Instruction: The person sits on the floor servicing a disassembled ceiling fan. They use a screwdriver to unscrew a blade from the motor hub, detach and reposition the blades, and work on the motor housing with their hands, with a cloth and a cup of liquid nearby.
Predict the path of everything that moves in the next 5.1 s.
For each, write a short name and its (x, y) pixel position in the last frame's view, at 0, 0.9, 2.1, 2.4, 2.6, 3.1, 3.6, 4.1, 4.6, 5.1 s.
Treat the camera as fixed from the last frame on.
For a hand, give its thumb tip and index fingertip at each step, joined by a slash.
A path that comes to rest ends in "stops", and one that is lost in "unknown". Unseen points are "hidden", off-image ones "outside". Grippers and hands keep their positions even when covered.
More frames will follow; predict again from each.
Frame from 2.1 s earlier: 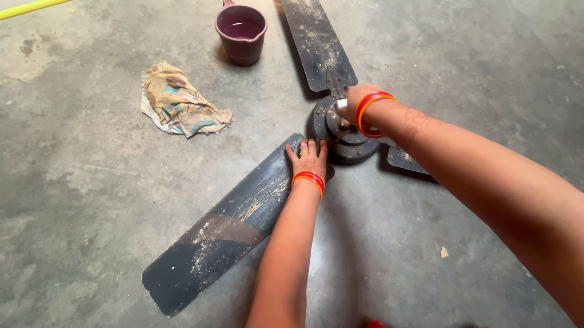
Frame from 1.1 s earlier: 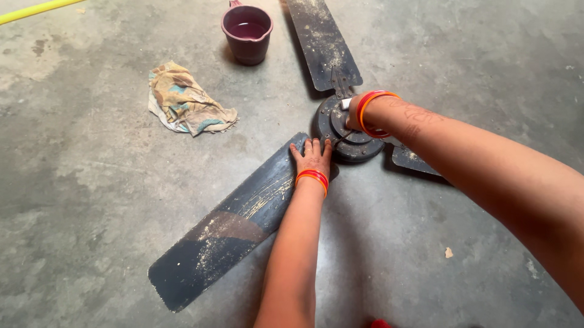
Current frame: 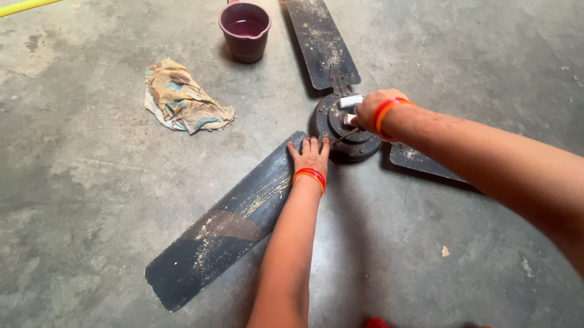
blue-handled screwdriver: (354, 131) (345, 138) (335, 139) (342, 137) (346, 137) (345, 137) (353, 127) (369, 180) (365, 209) (365, 209)
left hand: (318, 174)/(325, 136) (321, 163)/(326, 133) (321, 166)/(326, 135) (321, 162)/(326, 132) (321, 160)/(325, 132) (320, 164)/(324, 133) (321, 169)/(324, 136) (322, 164)/(324, 134) (322, 161)/(324, 134) (321, 168)/(325, 137)
right hand: (352, 123)/(369, 119) (354, 138)/(355, 130) (341, 131)/(342, 126) (354, 134)/(353, 126) (357, 132)/(359, 130) (350, 126)/(352, 118) (351, 137)/(358, 133) (384, 181)/(380, 178) (340, 146)/(345, 142) (335, 144)/(335, 143)

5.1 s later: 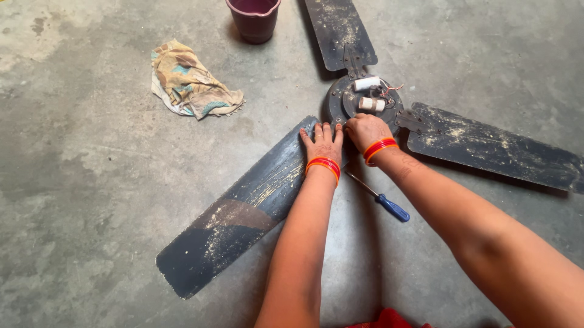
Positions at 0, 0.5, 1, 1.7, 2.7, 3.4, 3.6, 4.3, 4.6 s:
dark fan blade with brown patch: (248, 210) (248, 210) (248, 210) (248, 210) (246, 210) (282, 80) (395, 29) (512, 60) (486, 57)
left hand: (334, 154)/(338, 121) (335, 149)/(339, 119) (333, 155)/(338, 121) (331, 156)/(337, 121) (330, 156)/(336, 119) (391, 123)/(410, 109) (472, 106)/(499, 95) (470, 126)/(485, 111) (449, 157)/(462, 123)
right hand: (348, 129)/(349, 127) (344, 131)/(350, 125) (352, 134)/(337, 126) (350, 135)/(342, 128) (354, 122)/(353, 125) (415, 107)/(420, 123) (505, 103)/(499, 108) (526, 106)/(522, 114) (521, 111)/(514, 113)

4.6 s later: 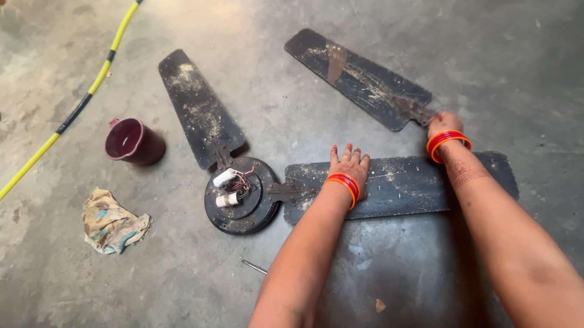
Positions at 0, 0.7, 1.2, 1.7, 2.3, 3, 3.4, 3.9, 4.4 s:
blue-handled screwdriver: (256, 267) (256, 267) (256, 267) (256, 267) (256, 267) (281, 268) (292, 222) (304, 187) (304, 188)
left hand: (364, 194)/(366, 152) (371, 205)/(362, 150) (368, 203)/(358, 150) (321, 199)/(315, 169) (329, 208)/(327, 182) (283, 256)/(286, 251) (295, 211)/(293, 199) (290, 201)/(285, 179) (283, 213)/(289, 187)
right hand: (430, 110)/(427, 113) (372, 128)/(375, 117) (379, 135)/(382, 117) (343, 146)/(348, 135) (347, 130)/(363, 121) (311, 200)/(308, 190) (318, 217)/(324, 211) (330, 180)/(327, 167) (330, 180)/(328, 166)

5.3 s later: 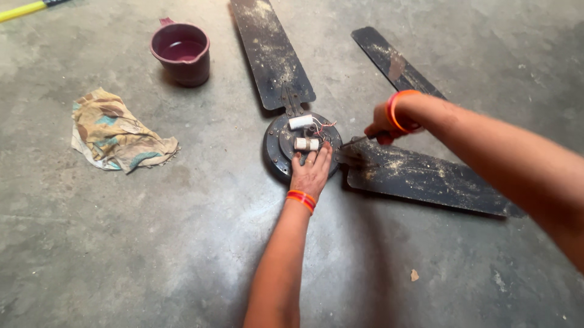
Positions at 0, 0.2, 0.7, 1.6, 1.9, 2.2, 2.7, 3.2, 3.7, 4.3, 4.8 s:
blue-handled screwdriver: (367, 138) (357, 136) (352, 137) (346, 139) (356, 137) (356, 135) (353, 139) (353, 139) (357, 140) stops
left hand: (322, 167)/(330, 141) (322, 165)/(330, 142) (325, 168)/(332, 146) (328, 165)/(333, 140) (327, 165)/(334, 139) (328, 165)/(334, 140) (327, 166)/(332, 141) (326, 166)/(332, 140) (326, 166)/(333, 140) (326, 165)/(333, 141) (335, 161)/(338, 135)
right hand: (364, 137)/(386, 148) (358, 134)/(380, 134) (363, 142)/(371, 134) (354, 130)/(359, 126) (354, 130)/(370, 126) (366, 137)/(373, 127) (358, 143)/(367, 127) (353, 142)/(372, 129) (356, 137)/(372, 129) (361, 142)/(379, 131) (366, 139)/(379, 143)

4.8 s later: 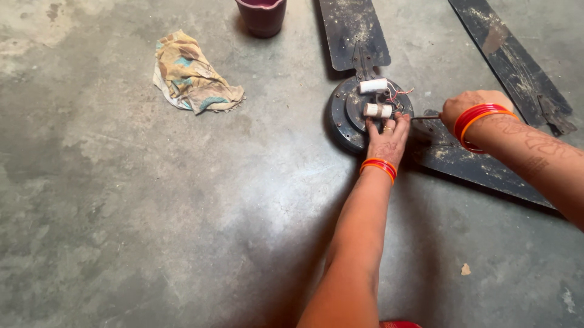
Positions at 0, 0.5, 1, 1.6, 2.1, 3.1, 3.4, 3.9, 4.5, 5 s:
blue-handled screwdriver: (435, 118) (434, 137) (405, 205) stops
left hand: (400, 135)/(410, 107) (402, 136)/(406, 108) (402, 134)/(406, 107) (400, 142)/(404, 114) (394, 151)/(403, 122) (389, 157)/(401, 124) stops
right hand: (443, 115)/(457, 122) (447, 132)/(454, 129) (420, 171)/(427, 153) (422, 129)/(426, 126) (411, 119)/(415, 116) (411, 120)/(414, 118) (413, 122)/(418, 113) (415, 123)/(414, 116) (413, 120)/(416, 114) (414, 123)/(411, 116)

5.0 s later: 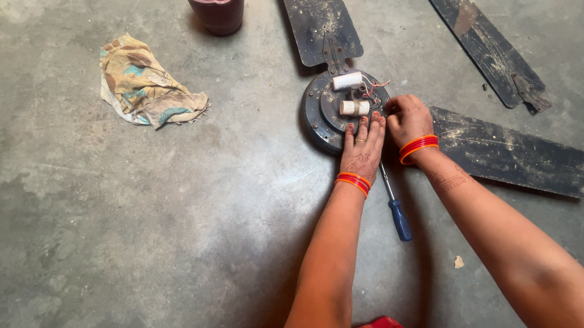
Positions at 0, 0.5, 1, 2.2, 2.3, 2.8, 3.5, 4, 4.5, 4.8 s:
small dark screw: (386, 109) (386, 111) (387, 110) (387, 109) (387, 110) (386, 110) (392, 105) (451, 100) (475, 105) (473, 100)
left hand: (373, 149)/(381, 115) (374, 149)/(381, 115) (375, 147)/(381, 116) (374, 147)/(380, 116) (375, 147)/(381, 116) (376, 146)/(381, 115) (367, 155)/(373, 115) (356, 162)/(357, 117) (436, 163)/(462, 131) (414, 183)/(426, 157)
right hand: (393, 114)/(390, 107) (391, 115)/(389, 110) (390, 113)/(390, 109) (391, 113)/(390, 110) (392, 114)/(390, 109) (388, 112)/(396, 111) (393, 106)/(393, 100) (450, 97)/(448, 97) (476, 103)/(478, 104) (481, 99)/(481, 98)

